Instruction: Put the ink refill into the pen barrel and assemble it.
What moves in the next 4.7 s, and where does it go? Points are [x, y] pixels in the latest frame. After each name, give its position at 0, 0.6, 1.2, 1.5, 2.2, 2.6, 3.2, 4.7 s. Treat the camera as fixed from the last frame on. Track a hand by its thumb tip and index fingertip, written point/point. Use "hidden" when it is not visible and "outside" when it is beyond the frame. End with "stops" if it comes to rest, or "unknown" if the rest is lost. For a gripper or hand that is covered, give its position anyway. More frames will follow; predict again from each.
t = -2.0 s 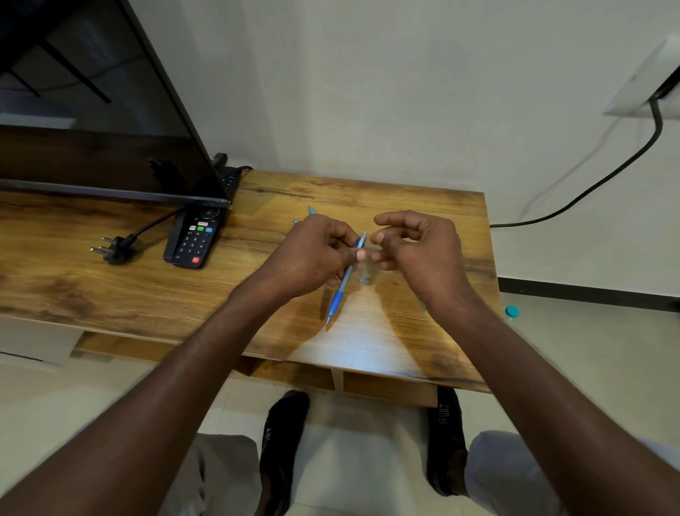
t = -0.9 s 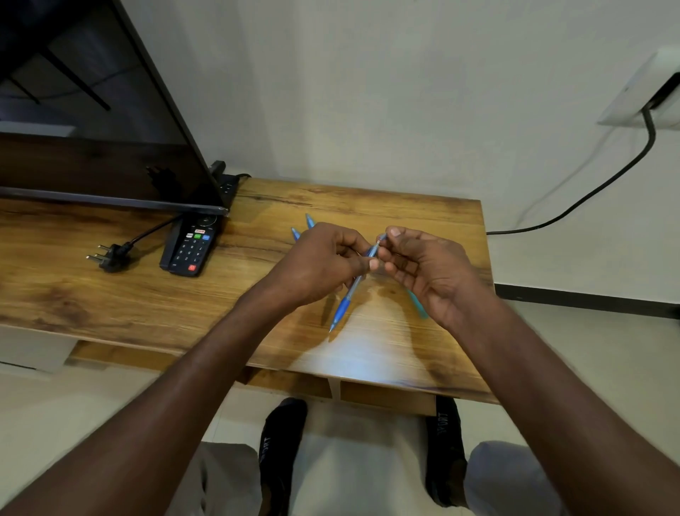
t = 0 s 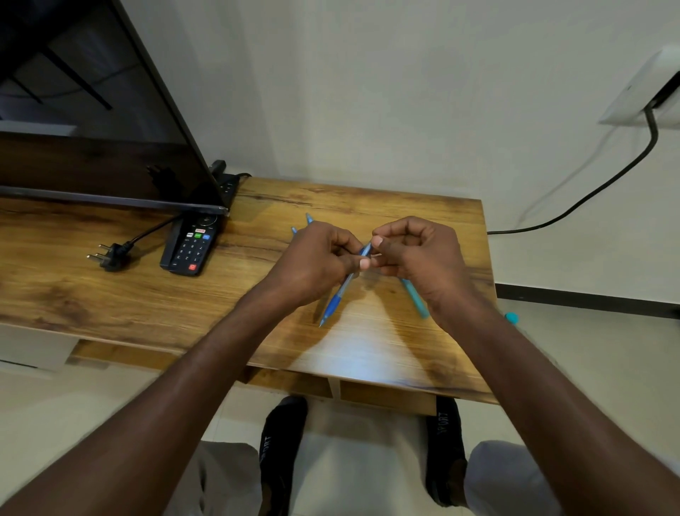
blue click pen: [347, 281] [358, 274] [387, 254] [390, 257] [426, 241] [438, 243] [438, 238] [445, 242]
left hand: [365, 261]/[363, 263] [371, 257]/[367, 264] [377, 273]/[373, 275] [377, 269]/[372, 275] [376, 259]/[375, 273] [379, 251]/[387, 268] [382, 257]/[392, 274] [385, 258]/[398, 273]
right hand: [378, 242]/[378, 240] [387, 235]/[390, 228] [412, 209]/[393, 214] [417, 206]/[394, 226] [471, 196]/[440, 238] [475, 201]/[463, 243] [479, 180]/[455, 240] [484, 194]/[464, 240]

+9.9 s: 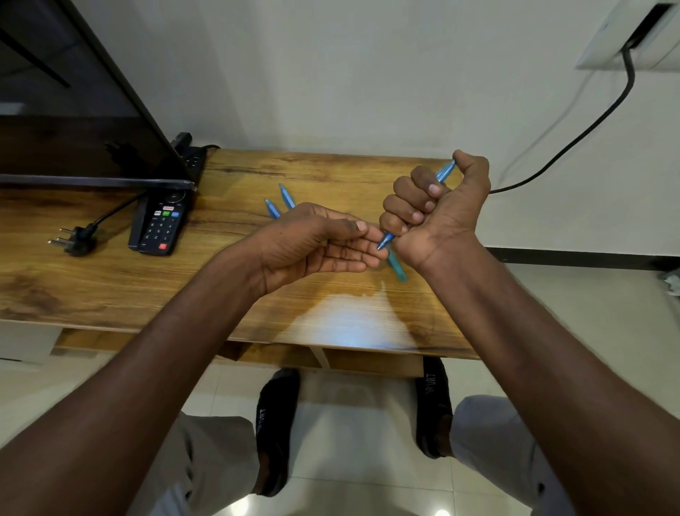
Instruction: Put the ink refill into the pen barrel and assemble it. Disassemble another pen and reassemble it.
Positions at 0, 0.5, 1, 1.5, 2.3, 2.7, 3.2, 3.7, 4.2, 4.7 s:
blue click pen: [416, 205] [418, 205] [415, 204] [413, 206] [404, 207] [399, 211] [384, 211] [401, 213] [337, 228] [330, 245]
left hand: [362, 231]/[377, 241] [362, 231]/[378, 240] [361, 231]/[376, 241] [360, 233]/[376, 244] [359, 237]/[373, 249] [356, 240]/[369, 251] [352, 244]/[362, 254] [364, 243]/[370, 247] [327, 259]/[325, 264] [318, 257]/[312, 268]
right hand: [450, 154]/[435, 193] [453, 158]/[436, 196] [448, 157]/[433, 195] [446, 155]/[432, 195] [432, 157]/[423, 196] [421, 154]/[409, 193] [410, 155]/[399, 194] [429, 158]/[415, 194] [345, 231]/[341, 213] [336, 244]/[332, 234]

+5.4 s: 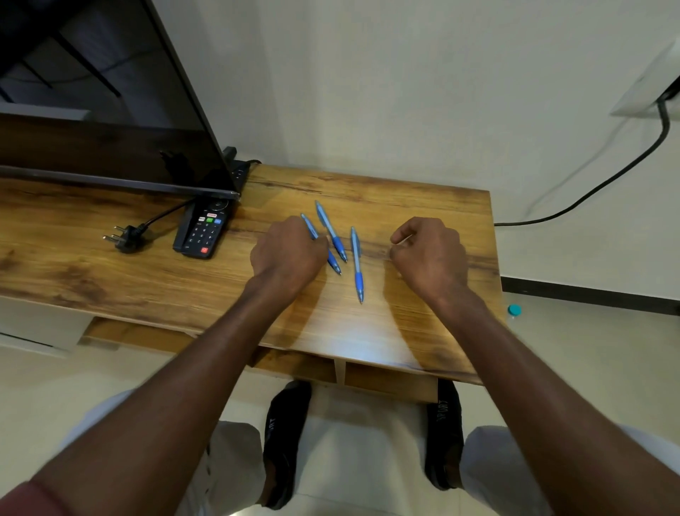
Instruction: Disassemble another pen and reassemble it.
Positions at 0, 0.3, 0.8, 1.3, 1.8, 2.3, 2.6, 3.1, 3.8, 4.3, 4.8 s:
blue click pen: [357, 265] [357, 265] [365, 260] [417, 222] [457, 204] [420, 238] [391, 240] [395, 236] stops
teal refill tube: [429, 289] [429, 289] [429, 289] [429, 289] [461, 289] hidden hidden hidden hidden hidden hidden
blue refill tube cap: hidden hidden hidden [410, 264] [441, 272] hidden hidden hidden hidden hidden hidden
left hand: [326, 234]/[311, 248] [327, 230]/[316, 238] [345, 240]/[347, 222] [405, 261]/[399, 246] [445, 276]/[438, 264] [346, 224]/[344, 231] [320, 232]/[306, 233] [328, 237]/[322, 252] [336, 244]/[324, 256] [319, 252]/[311, 264] [333, 252]/[315, 260]
right hand: [397, 247]/[392, 238] [388, 250]/[384, 240] [364, 269]/[367, 258] [421, 225]/[423, 219] [448, 212]/[451, 204] [415, 237]/[411, 239] [399, 238]/[396, 243] [403, 228]/[405, 236] [391, 236]/[391, 247] [394, 238]/[394, 246] [388, 241]/[388, 250]

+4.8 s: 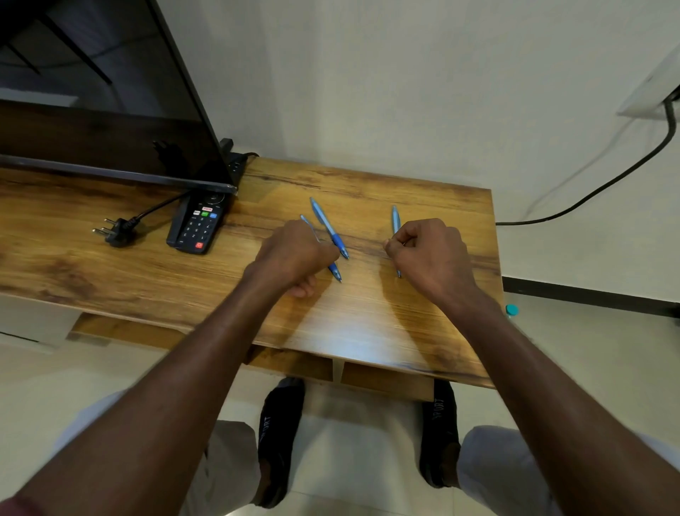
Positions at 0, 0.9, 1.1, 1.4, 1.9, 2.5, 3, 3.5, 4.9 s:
blue click pen: [322, 249] [308, 231] [356, 219] [372, 238] [376, 219] [380, 230] [362, 228] [355, 239] [309, 297]
small light blue pen end cap: hidden hidden [367, 181] [393, 220] [395, 209] hidden hidden hidden hidden
tiny white pen plug: hidden hidden hidden hidden hidden [407, 213] [393, 203] hidden hidden
left hand: [333, 249]/[313, 257] [311, 229]/[305, 216] [348, 237]/[355, 226] [371, 248]/[377, 245] [385, 221]/[386, 233] [381, 225]/[396, 234] [373, 217]/[389, 228] [373, 225]/[386, 237] [336, 292]/[339, 271]
right hand: [389, 239]/[389, 248] [386, 234]/[385, 242] [392, 205]/[385, 208] [396, 209]/[391, 209] [403, 209]/[399, 203] [415, 205]/[408, 203] [406, 207]/[394, 206] [398, 214]/[394, 213] [365, 269]/[357, 268]

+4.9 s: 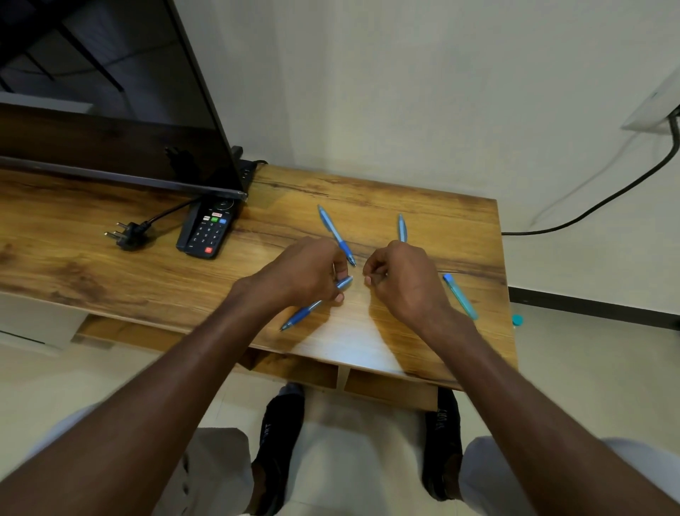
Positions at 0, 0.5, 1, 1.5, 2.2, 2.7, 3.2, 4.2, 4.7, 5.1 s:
teal refill tube: [461, 297] [460, 291] [458, 285] [421, 240] [426, 239] [451, 231] [444, 231] [431, 233] [428, 244] [425, 249]
blue refill tube cap: [447, 278] [450, 278] [452, 278] [414, 231] [410, 219] [411, 246] [410, 251] [394, 238] [385, 232] [379, 227]
left hand: [343, 298]/[346, 278] [368, 251]/[357, 252] [420, 246]/[413, 249] [417, 220]/[411, 238] [396, 210]/[401, 220] [408, 242]/[428, 236] [410, 251]/[427, 240] [405, 218]/[405, 226] [396, 208]/[393, 220] [384, 197]/[385, 211]
right hand: [372, 276]/[364, 275] [409, 247]/[398, 243] [452, 282]/[461, 272] [419, 241]/[419, 236] [421, 235]/[422, 225] [438, 226]/[430, 220] [440, 231]/[425, 221] [433, 232]/[428, 221] [426, 240]/[422, 228] [422, 245]/[417, 230]

